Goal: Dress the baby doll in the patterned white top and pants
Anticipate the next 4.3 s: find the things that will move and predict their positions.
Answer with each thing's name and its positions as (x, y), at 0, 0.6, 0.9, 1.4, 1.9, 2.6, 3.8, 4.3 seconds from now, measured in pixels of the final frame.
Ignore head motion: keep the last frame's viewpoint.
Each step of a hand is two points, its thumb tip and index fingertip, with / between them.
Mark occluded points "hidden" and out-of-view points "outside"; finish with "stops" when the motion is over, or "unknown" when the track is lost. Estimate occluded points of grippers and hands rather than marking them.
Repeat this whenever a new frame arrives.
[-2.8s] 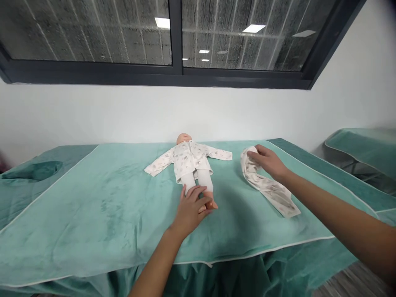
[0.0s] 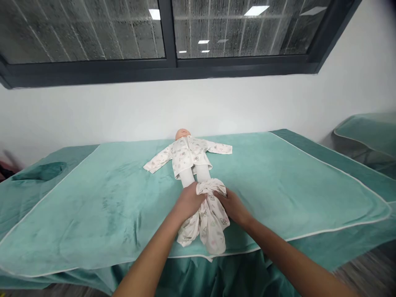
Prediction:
patterned white baby pants: (205, 214) (201, 194) (200, 187) (194, 190) (194, 188) (193, 191) (194, 192) (199, 193)
left hand: (207, 195)/(207, 191) (203, 174)/(202, 171) (197, 164)/(196, 163) (186, 171)/(184, 167) (185, 173)/(186, 166) (183, 172)/(186, 169) (181, 170)/(184, 166) (189, 170)/(187, 170)
right hand: (214, 192)/(210, 189) (214, 174)/(214, 176) (210, 165)/(210, 168) (186, 175)/(195, 173) (190, 165)/(194, 166) (190, 171)/(185, 170) (191, 183)/(183, 178) (192, 178)/(185, 177)

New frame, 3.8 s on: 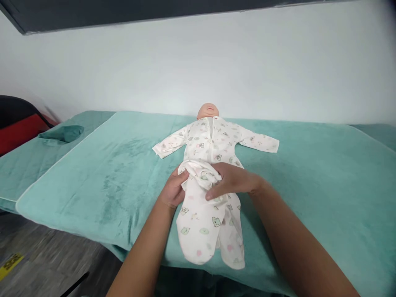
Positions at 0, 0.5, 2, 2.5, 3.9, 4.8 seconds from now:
patterned white baby pants: (209, 213) (212, 213) (212, 232) (207, 220) (208, 213) (205, 204)
left hand: (194, 172)/(199, 161) (206, 178)/(203, 171) (192, 228)/(192, 215) (184, 187)/(186, 188) (192, 196)/(184, 213) (186, 202)/(186, 195)
right hand: (205, 197)/(195, 181) (208, 187)/(198, 180) (205, 208)/(206, 202) (202, 198)/(200, 189) (202, 194)/(208, 191) (208, 178)/(205, 179)

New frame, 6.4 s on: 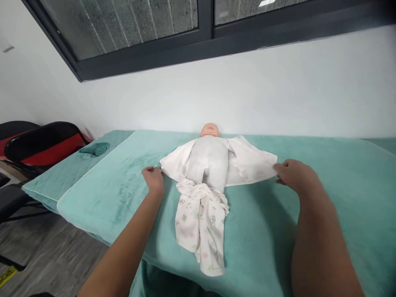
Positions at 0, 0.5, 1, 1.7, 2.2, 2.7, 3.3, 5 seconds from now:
patterned white baby pants: (202, 221) (203, 224) (207, 220) (211, 199) (211, 201) (213, 200) (214, 200) (210, 202)
left hand: (162, 165)/(158, 164) (186, 190)/(188, 189) (183, 184)/(182, 187) (191, 152)/(191, 155) (187, 166)/(191, 164) (190, 160)/(189, 160) (191, 154)/(191, 154) (190, 150)/(190, 154)
right hand: (272, 167)/(277, 172) (215, 205)/(217, 199) (222, 191)/(229, 196) (217, 149)/(224, 155) (222, 162)/(226, 164) (223, 158)/(225, 152) (220, 157)/(221, 149) (213, 148)/(218, 148)

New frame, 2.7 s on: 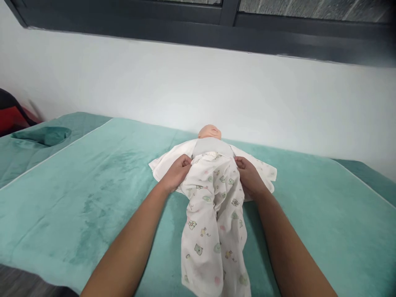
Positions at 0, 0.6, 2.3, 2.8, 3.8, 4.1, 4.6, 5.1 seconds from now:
patterned white baby pants: (214, 216) (217, 217) (212, 219) (212, 220) (209, 206) (210, 207) (209, 205) (206, 204)
left hand: (195, 168)/(192, 167) (198, 161)/(195, 160) (195, 155)/(193, 160) (196, 161)/(192, 162) (193, 154)/(197, 149) (186, 178)/(190, 174) (196, 278)/(200, 266) outside
right hand: (231, 168)/(231, 161) (230, 167)/(230, 158) (222, 156)/(226, 156) (221, 158)/(225, 159) (227, 152)/(225, 148) (233, 164)/(230, 159) (234, 171)/(232, 167) (235, 176)/(232, 172)

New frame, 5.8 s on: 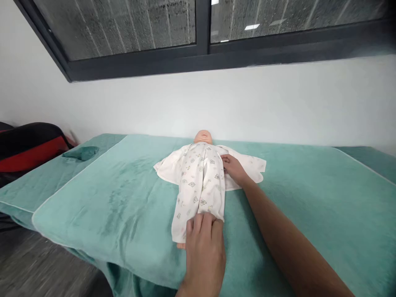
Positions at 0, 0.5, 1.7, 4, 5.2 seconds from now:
patterned white baby pants: (200, 188) (208, 192) (201, 200) (207, 189) (208, 190)
left hand: (215, 227)/(223, 229) (212, 187)/(214, 189) (216, 151)/(216, 150) (190, 166)/(192, 165) (187, 158)/(190, 159)

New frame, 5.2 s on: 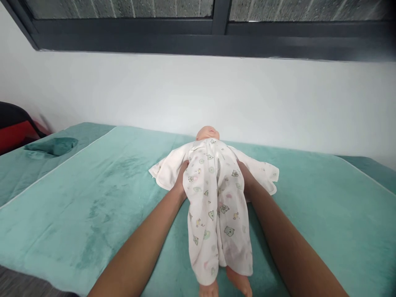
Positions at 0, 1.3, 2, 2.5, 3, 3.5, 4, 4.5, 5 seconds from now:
patterned white baby pants: (217, 202) (217, 204) (233, 229) (217, 231) stops
left hand: (194, 163)/(197, 165) (186, 178)/(186, 178) (210, 295)/(218, 288) (176, 258)/(184, 251) (187, 194)/(193, 193) (183, 208)/(191, 208) (164, 179)/(160, 179) (161, 182)/(161, 178) (160, 182)/(161, 178)
right hand: (226, 168)/(225, 169) (239, 178)/(239, 179) outside (270, 248)/(259, 238) (237, 201)/(232, 202) (247, 213)/(240, 217) (263, 184)/(267, 186) (226, 181)/(221, 173) (238, 206)/(240, 205)

